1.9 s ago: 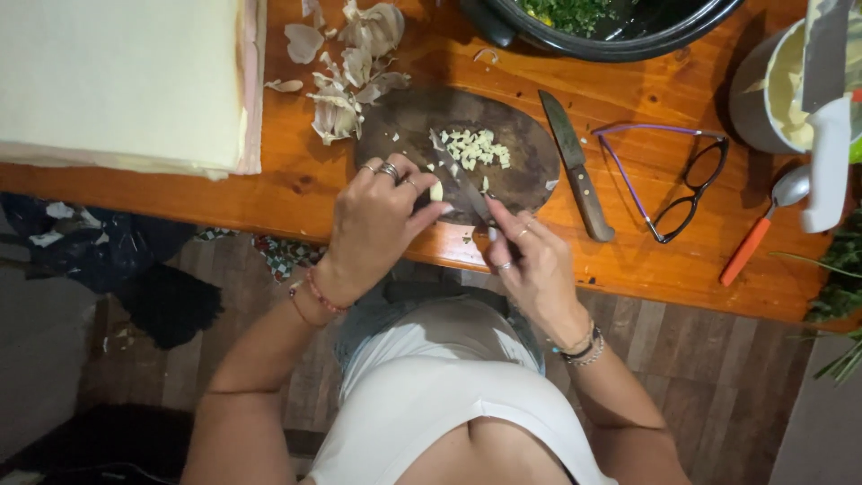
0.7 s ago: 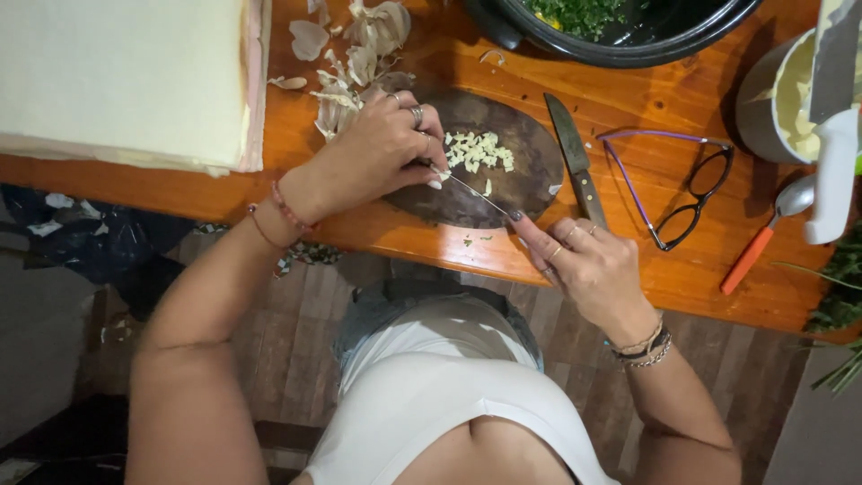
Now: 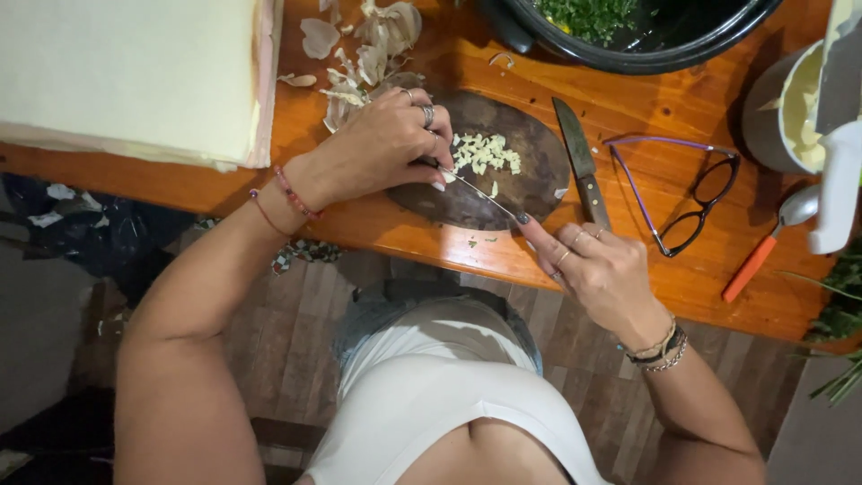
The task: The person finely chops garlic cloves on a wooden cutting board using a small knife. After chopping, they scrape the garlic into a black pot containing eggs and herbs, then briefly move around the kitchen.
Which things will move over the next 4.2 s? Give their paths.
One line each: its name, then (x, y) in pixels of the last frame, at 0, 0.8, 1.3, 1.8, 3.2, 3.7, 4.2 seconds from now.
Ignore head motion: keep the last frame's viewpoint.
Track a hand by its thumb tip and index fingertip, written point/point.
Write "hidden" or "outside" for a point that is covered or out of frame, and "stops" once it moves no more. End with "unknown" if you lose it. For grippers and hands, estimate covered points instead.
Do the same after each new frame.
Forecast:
narrow-bladed knife with wooden handle: (510, 216) (509, 222) (493, 199) (477, 187) (482, 207) (473, 196) (483, 205)
right hand: (537, 237)/(528, 218) (528, 243)/(524, 230) (511, 245)/(500, 210) (492, 235)/(480, 198) (500, 256)/(488, 220) (489, 242)/(480, 206) (501, 254)/(493, 219)

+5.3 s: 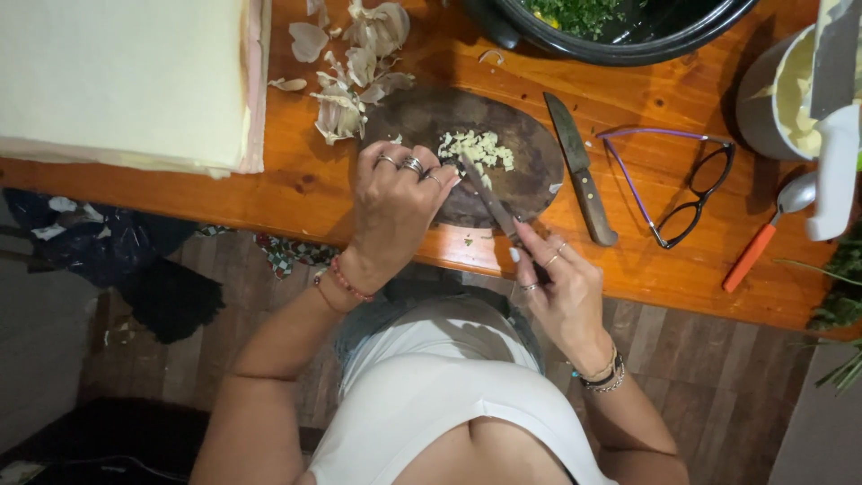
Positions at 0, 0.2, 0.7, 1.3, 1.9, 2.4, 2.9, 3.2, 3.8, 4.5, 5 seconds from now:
narrow-bladed knife with wooden handle: (504, 220) (494, 216) (476, 201) (480, 204) (490, 189) (521, 233) (517, 231) (489, 260) (537, 218) (585, 228) (609, 168)
left hand: (455, 178)/(447, 176) (453, 175)/(450, 172) (451, 173)/(442, 177) (447, 170)/(437, 174) (463, 175)/(467, 169) (454, 149)/(442, 144) (449, 129)/(418, 135) (434, 138)/(434, 133) (456, 164)/(453, 162) (462, 143)/(452, 141) (500, 175)/(510, 112)
right hand: (518, 257)/(516, 227) (511, 254)/(507, 225) (492, 241)/(481, 210) (498, 246)/(489, 215) (517, 227)/(501, 198) (549, 266)/(539, 241) (552, 254)/(531, 240) (527, 285)/(507, 267) (558, 250)/(547, 230) (583, 242)/(592, 220) (610, 207)/(628, 180)

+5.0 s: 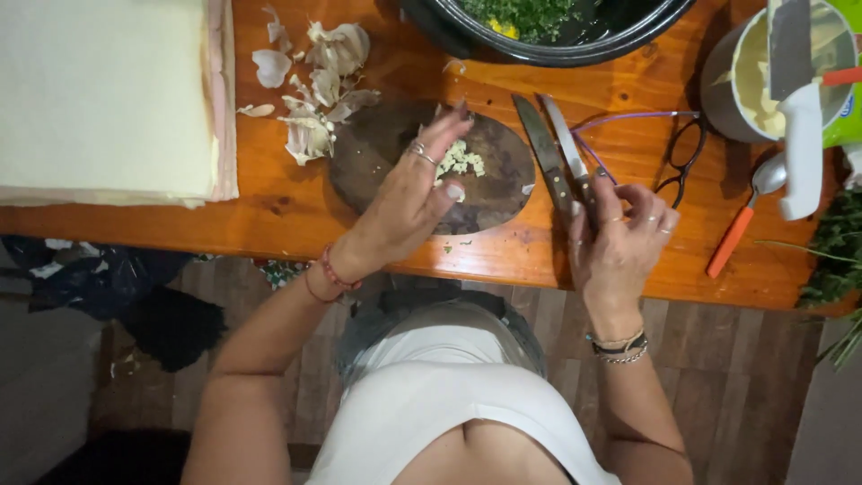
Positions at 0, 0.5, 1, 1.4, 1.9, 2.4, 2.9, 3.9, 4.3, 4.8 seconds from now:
wide-bladed knife with wooden handle: (551, 167) (569, 218) (482, 210) (473, 216) (502, 185) (493, 196) (489, 192) (491, 185) (479, 200) (474, 206)
left hand: (462, 185)/(470, 122) (411, 173)/(435, 87) (343, 155)/(395, 79) (297, 128)/(350, 78) (436, 203)/(431, 137) (455, 235)/(443, 157) (451, 239)/(438, 155) (455, 234)/(441, 143) (443, 249)/(431, 157) (436, 258)/(422, 167)
right hand: (582, 205)/(596, 178) (580, 224)/(587, 174) (500, 234)/(497, 206) (493, 236)/(488, 205) (510, 196)/(512, 176) (500, 209)/(497, 189) (498, 207)/(494, 185) (494, 193)/(493, 176) (486, 210)/(484, 192) (478, 217)/(476, 199)

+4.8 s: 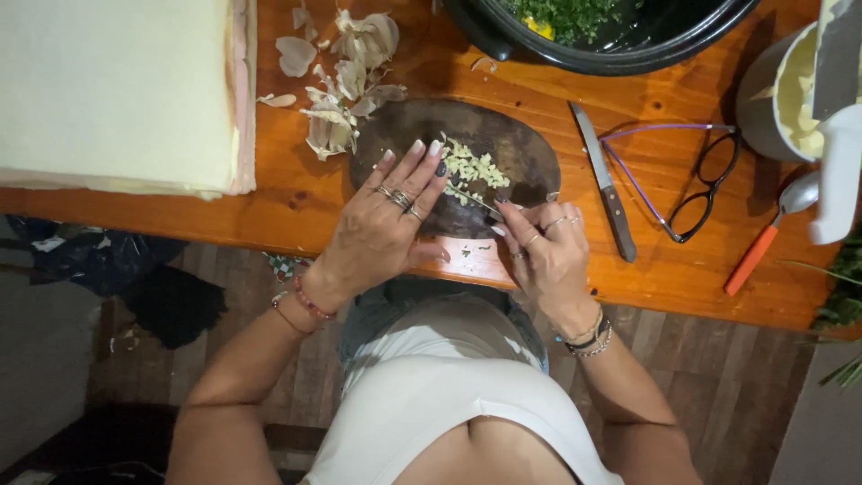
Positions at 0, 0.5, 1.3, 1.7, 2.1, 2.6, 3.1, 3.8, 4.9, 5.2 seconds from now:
wide-bladed knife with wooden handle: (498, 213) (516, 194) (506, 210) (503, 204) (512, 187) (523, 186) (508, 200) (497, 209) (502, 207) (493, 217)
left hand: (459, 265)/(450, 172) (471, 251)/(467, 149) (460, 264)/(457, 163) (463, 251)/(458, 156) (470, 229)/(467, 135) (476, 222)/(479, 131) (466, 227)/(467, 142) (454, 250)/(455, 159) (454, 249)/(452, 157) (452, 266)/(447, 172)
right hand: (502, 224)/(501, 206) (520, 206)/(520, 185) (508, 225)/(509, 204) (505, 214)/(506, 197) (510, 197)/(513, 181) (524, 195)/(528, 178) (512, 210)/(514, 186) (502, 218)/(501, 198) (508, 212)/(503, 193) (496, 225)/(496, 208)

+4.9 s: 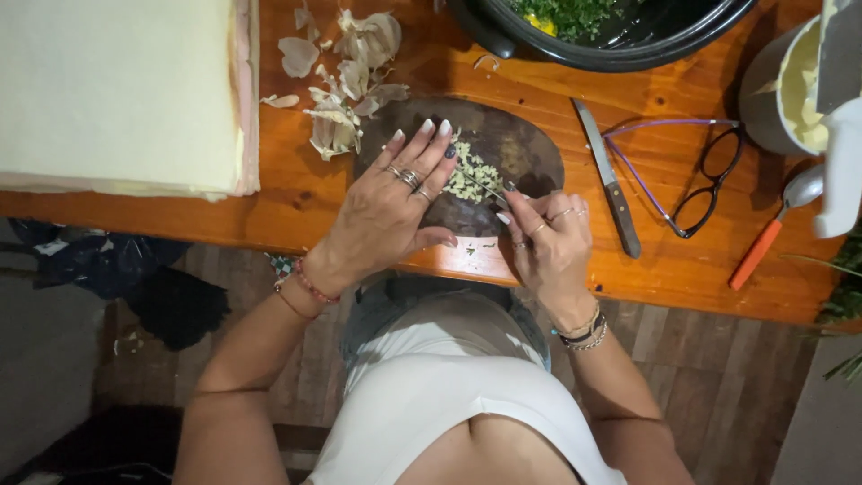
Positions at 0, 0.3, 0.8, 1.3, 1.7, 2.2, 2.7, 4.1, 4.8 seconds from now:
wide-bladed knife with wooden handle: (506, 203) (498, 214) (516, 195) (500, 211) (510, 192) (505, 199) (511, 203) (521, 139) (512, 190)
left hand: (460, 246)/(457, 154) (458, 263)/(451, 169) (470, 254)/(459, 153) (458, 272)/(444, 175) (471, 256)/(454, 162) (464, 263)/(447, 172) (470, 270)/(453, 175) (464, 198)/(459, 112) (453, 242)/(456, 147)
right hand: (513, 209)/(508, 189) (501, 221)/(501, 204) (513, 204)/(513, 185) (503, 220)/(500, 204) (515, 203)/(513, 187) (507, 210)/(503, 192) (515, 215)/(513, 197) (524, 147)/(523, 127) (517, 197)/(511, 177)

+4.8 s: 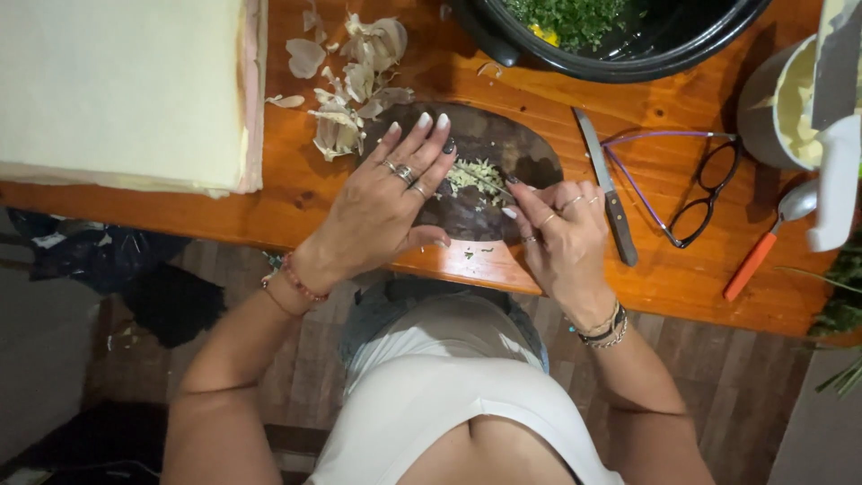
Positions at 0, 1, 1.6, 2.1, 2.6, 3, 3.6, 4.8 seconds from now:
wide-bladed knife with wooden handle: (512, 194) (507, 200) (495, 202) (528, 199) (513, 195) (517, 191) (515, 191) (505, 196)
left hand: (452, 244)/(457, 151) (453, 242)/(461, 148) (443, 245)/(452, 149) (473, 233)/(492, 140) (421, 209)/(442, 133) (429, 182)/(425, 171) (427, 173)/(424, 170) (353, 114)/(328, 118)
right hand: (516, 202)/(511, 182) (516, 206)/(511, 187) (502, 211)/(502, 190) (534, 210)/(537, 186) (521, 208)/(523, 184) (517, 204)/(523, 186) stops

